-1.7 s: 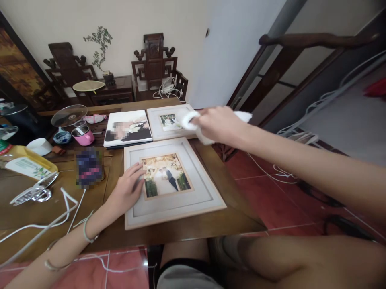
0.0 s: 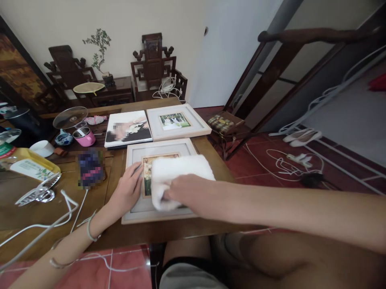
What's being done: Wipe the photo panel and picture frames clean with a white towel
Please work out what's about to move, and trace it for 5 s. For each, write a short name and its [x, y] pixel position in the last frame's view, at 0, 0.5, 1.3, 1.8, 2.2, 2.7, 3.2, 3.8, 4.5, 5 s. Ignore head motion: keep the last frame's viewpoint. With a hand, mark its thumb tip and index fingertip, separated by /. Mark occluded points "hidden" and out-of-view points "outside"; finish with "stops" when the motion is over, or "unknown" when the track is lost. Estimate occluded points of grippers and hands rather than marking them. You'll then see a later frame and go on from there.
white towel: [179, 177] [182, 153] [176, 193] [173, 158] [164, 199] [166, 157] [163, 195] [153, 154] [195, 159] [194, 150]
left hand: [141, 178]/[146, 165] [140, 179]/[145, 165] [137, 180]/[143, 166] [135, 180]/[143, 166] [136, 179]/[142, 166] [135, 180]/[143, 166] [134, 180]/[142, 166] [138, 173]/[131, 153] [142, 179]/[142, 163] [143, 178]/[145, 165]
right hand: [185, 199]/[176, 204] [185, 174]/[166, 173] [186, 229]/[164, 218] [174, 180]/[161, 177] [177, 226]/[162, 228] [165, 177]/[154, 175] [171, 216]/[161, 220] [153, 178]/[144, 177] [196, 175]/[188, 181] [193, 167]/[184, 169]

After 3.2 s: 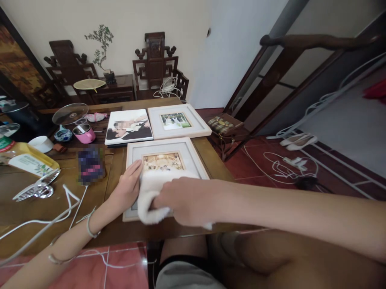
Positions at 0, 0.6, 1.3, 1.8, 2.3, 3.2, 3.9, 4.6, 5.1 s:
white towel: [168, 191] [157, 151] [200, 157] [198, 149] [199, 181] [188, 191] [193, 177] [180, 137] [193, 208]
left hand: [138, 176]/[145, 163] [142, 169]/[136, 149] [146, 175]/[146, 160] [147, 174]/[149, 162] [147, 175]/[148, 162] [144, 175]/[147, 163] stops
right hand: [176, 211]/[165, 215] [157, 175]/[147, 174] [201, 173]/[192, 179] [197, 165]/[187, 167] [207, 214]/[193, 212] [204, 215]/[193, 222] [207, 196]/[194, 202] [181, 151]/[173, 153] [212, 225]/[196, 240]

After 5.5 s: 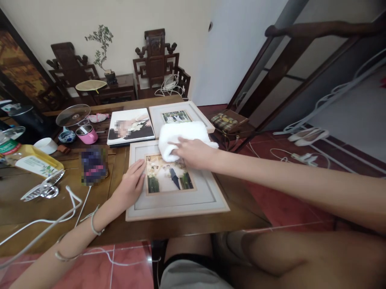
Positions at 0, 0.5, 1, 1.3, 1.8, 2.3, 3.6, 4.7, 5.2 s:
white towel: [183, 138] [201, 207] [193, 125] [197, 155] [190, 172] [192, 150] [192, 197] [187, 181] [172, 155]
right hand: [186, 155]/[174, 155] [218, 224]/[208, 234] [196, 144]/[188, 146] [206, 170]/[200, 178] [195, 182]/[182, 188] [194, 164]/[190, 169] [199, 212]/[179, 223] [196, 203]/[192, 214] [176, 178]/[162, 176]

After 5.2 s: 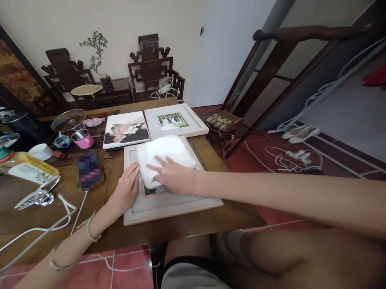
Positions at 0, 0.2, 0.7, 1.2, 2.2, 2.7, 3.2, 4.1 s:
white towel: [164, 158] [172, 185] [161, 146] [167, 193] [167, 189] [178, 152] [184, 167] [195, 182]
right hand: [168, 181]/[155, 179] [174, 217]/[163, 217] [162, 168]/[145, 160] [176, 229]/[164, 229] [180, 209]/[172, 221] [180, 169]/[171, 171] [185, 182]/[175, 178] [192, 181]/[181, 191]

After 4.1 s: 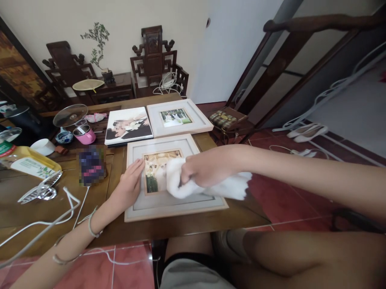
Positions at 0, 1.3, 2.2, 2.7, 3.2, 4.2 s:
white towel: [202, 179] [165, 132] [153, 145] [170, 182] [199, 159] [198, 190]
left hand: [139, 176]/[147, 162] [137, 176]/[145, 164] [144, 177]/[139, 154] [145, 174]/[141, 154] [145, 177]/[146, 162] [141, 177]/[144, 162]
right hand: [198, 178]/[187, 189] [163, 149]/[157, 148] [158, 168]/[148, 168] [171, 220]/[162, 222] [214, 168]/[205, 179] [210, 201]/[195, 210]

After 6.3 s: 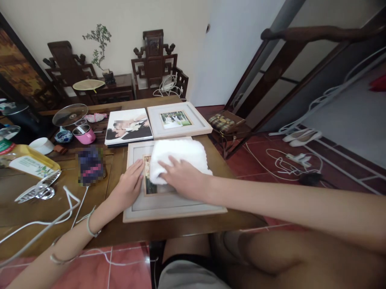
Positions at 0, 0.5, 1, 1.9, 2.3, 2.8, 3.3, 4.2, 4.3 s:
white towel: [179, 159] [177, 187] [170, 149] [182, 132] [157, 141] [198, 149] [201, 177] [197, 190] [188, 190]
right hand: [174, 178]/[163, 177] [180, 218]/[171, 218] [168, 170]/[155, 165] [182, 143]/[174, 145] [163, 159]/[157, 161] [204, 160]/[190, 165] [205, 193]/[198, 201] [193, 218]/[192, 226] [181, 224]/[178, 228]

